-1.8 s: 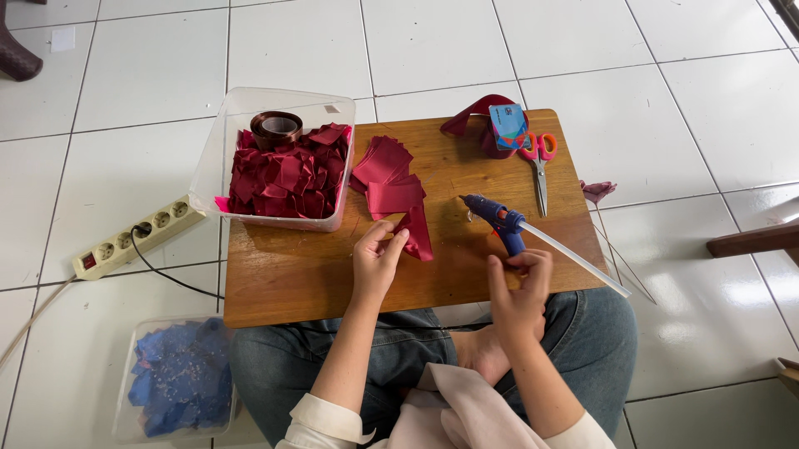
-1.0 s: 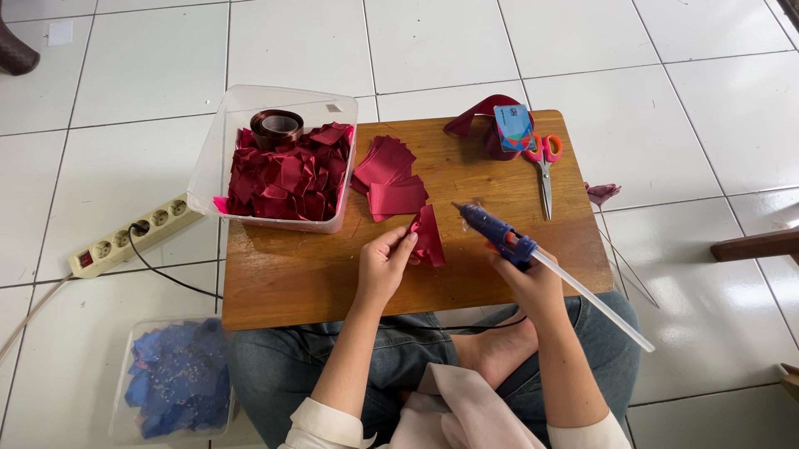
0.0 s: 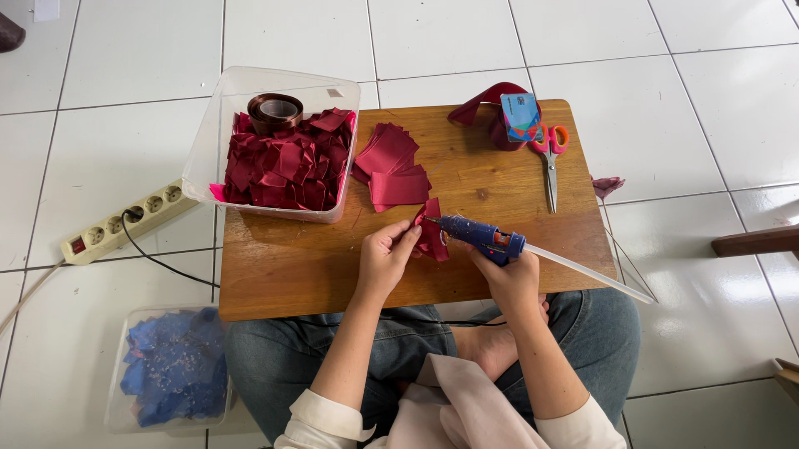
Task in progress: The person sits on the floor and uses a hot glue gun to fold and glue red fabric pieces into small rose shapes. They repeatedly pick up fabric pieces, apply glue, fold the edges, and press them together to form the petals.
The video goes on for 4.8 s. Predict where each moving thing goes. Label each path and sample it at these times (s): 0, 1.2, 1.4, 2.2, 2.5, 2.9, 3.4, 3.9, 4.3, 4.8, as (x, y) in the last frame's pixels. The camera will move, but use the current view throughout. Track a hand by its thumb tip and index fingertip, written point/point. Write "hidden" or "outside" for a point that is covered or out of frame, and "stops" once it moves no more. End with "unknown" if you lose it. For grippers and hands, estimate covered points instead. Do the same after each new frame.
blue hot glue gun: (484, 237) (494, 236) (498, 235) (488, 252) (497, 249) (495, 247) (511, 211) stops
red satin fabric piece: (429, 231) (429, 230) (428, 229) (423, 224) (423, 222) (423, 223) (422, 222) (424, 223) (425, 221) (430, 213)
left hand: (420, 229)/(423, 222) (417, 229)/(420, 220) (416, 228)/(420, 219) (410, 225)/(414, 221) (408, 224)/(412, 218) (410, 224)/(416, 217) (407, 222)/(411, 213) (410, 225)/(414, 218) (411, 228)/(409, 207) (430, 243)/(441, 238)
right hand: (470, 244)/(496, 271) (480, 244)/(504, 269) (485, 245)/(508, 269) (474, 262)/(505, 288) (484, 259)/(513, 285) (485, 259)/(509, 281) (492, 222)/(512, 228) (471, 262)/(488, 263) (439, 247)/(461, 220) (446, 241)/(470, 224)

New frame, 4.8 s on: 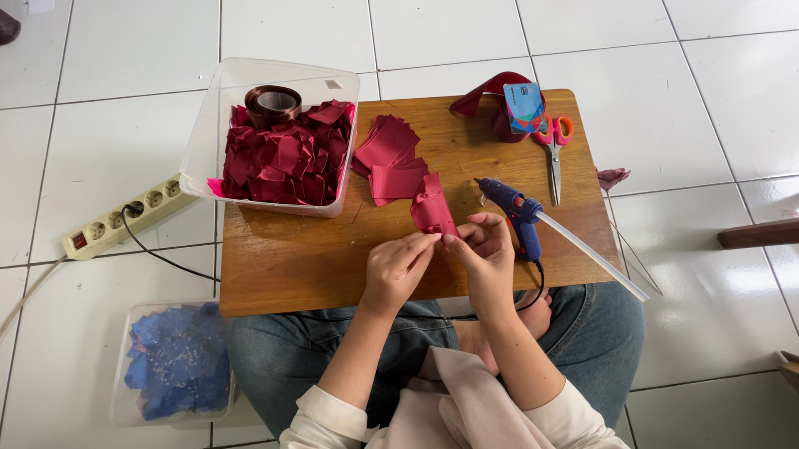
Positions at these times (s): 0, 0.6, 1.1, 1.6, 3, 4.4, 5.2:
red satin fabric piece: (432, 208) (430, 211) (431, 210) (425, 206) (429, 208) (442, 210) (451, 209)
left hand: (432, 239)/(443, 234) (433, 238)/(436, 233) (435, 240)/(433, 236) (427, 236)/(421, 232) (428, 233)/(392, 214) (433, 237)/(434, 234) (438, 239)/(438, 235)
right hand: (448, 237)/(473, 219) (446, 241)/(458, 229) (441, 237)/(450, 237) (432, 230)/(444, 232) (435, 230)/(460, 213) (465, 234)/(454, 205) (446, 236)/(454, 233)

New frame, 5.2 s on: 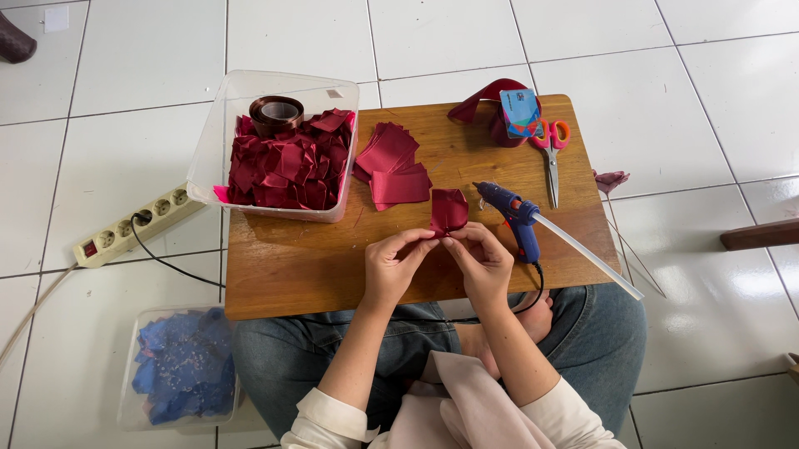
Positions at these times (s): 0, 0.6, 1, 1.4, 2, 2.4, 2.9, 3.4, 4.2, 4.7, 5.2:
red satin fabric piece: (448, 211) (441, 215) (440, 216) (441, 216) (439, 218) (435, 215) (444, 214) (433, 233) (367, 202) hidden hidden
left hand: (435, 240)/(436, 236) (429, 236)/(419, 226) (429, 233)/(409, 214) (433, 236)/(408, 210) (430, 234)/(395, 214) (425, 231)/(391, 217) (426, 241)/(400, 195) (422, 229)/(418, 233) (351, 207)/(343, 208) (271, 152)/(259, 136) (408, 186)/(411, 181)
right hand: (443, 237)/(451, 234) (435, 236)/(446, 239) (436, 232)/(452, 239) (439, 229)/(456, 239) (440, 231)/(458, 240) (434, 233)/(455, 232) (448, 229)/(476, 217) (447, 244)/(465, 213) (449, 235)/(455, 215) (446, 235)/(450, 221) (447, 237)/(448, 227)

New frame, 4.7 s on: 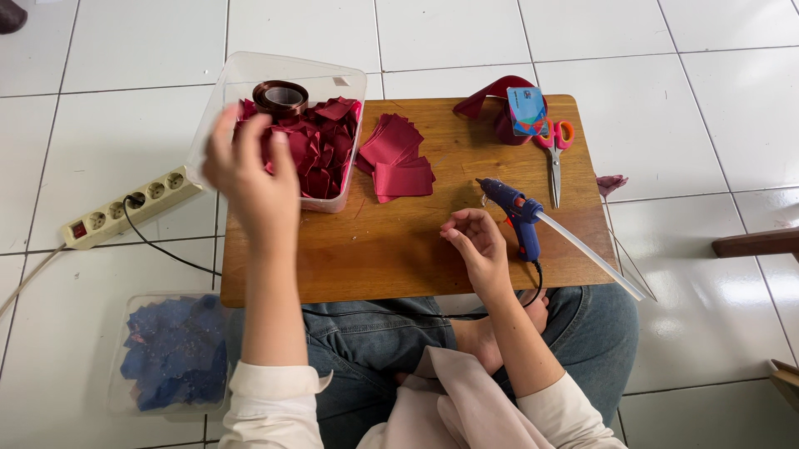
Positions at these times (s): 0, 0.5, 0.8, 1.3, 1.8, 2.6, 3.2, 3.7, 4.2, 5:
blue hot glue gun: (514, 205) (514, 205) (514, 205) (514, 205) (514, 205) (520, 205) (519, 219) (514, 228) (513, 228) (519, 232)
red satin fabric piece: hidden hidden (415, 179) (423, 194) (444, 229) (433, 225) stops
left hand: (278, 137)/(266, 120) (413, 179)/(416, 174) (415, 199)/(413, 183) (413, 198)/(424, 192) (425, 248)/(414, 192) (420, 219)/(421, 221) (426, 221)/(426, 216) (428, 223)/(427, 217) (429, 224)/(427, 218) (423, 218)/(423, 216)
right hand: (450, 230)/(455, 216) (451, 232)/(453, 222) (453, 232)/(453, 224) (462, 225)/(462, 211) (459, 230)/(470, 219) (504, 228)/(555, 219) (497, 235)/(503, 240) (494, 237)/(512, 260) (493, 236)/(511, 261) (499, 236)/(521, 258)

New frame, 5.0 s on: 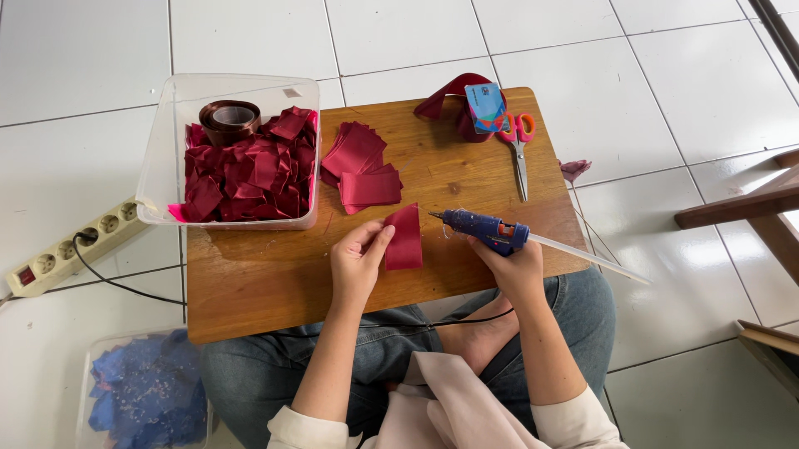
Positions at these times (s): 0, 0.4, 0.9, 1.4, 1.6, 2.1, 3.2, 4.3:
blue hot glue gun: (488, 231) (494, 239) (496, 240) (495, 241) (494, 240) (486, 244) (477, 249) (482, 220)
red satin fabric piece: (403, 237) (402, 232) (401, 229) (400, 228) (400, 228) (397, 225) (390, 223) (393, 229)
left hand: (390, 229)/(391, 226) (382, 229)/(383, 226) (385, 229)/(379, 224) (386, 230)/(379, 224) (384, 229)/(381, 222) (379, 230)/(376, 225) (374, 229)/(375, 227) (381, 228)/(376, 215)
right hand: (469, 238)/(493, 257) (472, 246)/(487, 263) (471, 246)/(486, 263) (469, 247)/(485, 261) (469, 247)/(485, 261) (467, 254)/(484, 267) (469, 261)/(489, 273) (484, 249)/(493, 267)

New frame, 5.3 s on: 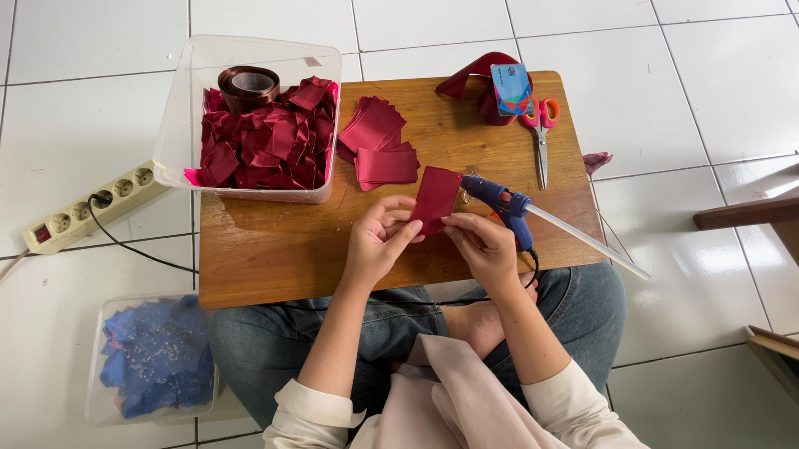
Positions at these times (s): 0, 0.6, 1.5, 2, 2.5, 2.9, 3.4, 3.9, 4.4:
red satin fabric piece: (434, 200) (433, 194) (436, 201) (428, 189) (444, 198) (422, 218) (417, 216) (408, 215) (426, 235)
left hand: (421, 223)/(415, 201) (425, 229)/(419, 213) (428, 232)/(428, 222) (422, 222)/(419, 210) (431, 228)/(435, 215) (424, 217)/(419, 206) (416, 216)/(415, 216) (402, 213)/(402, 219) (425, 226)/(425, 226)
right hand: (445, 226)/(441, 219) (436, 215)/(441, 212) (429, 221)/(436, 221) (438, 218)/(441, 211) (430, 220)/(435, 216) (421, 234)/(428, 236) (424, 230)/(429, 235) (428, 226)/(423, 232) (435, 217)/(442, 211)

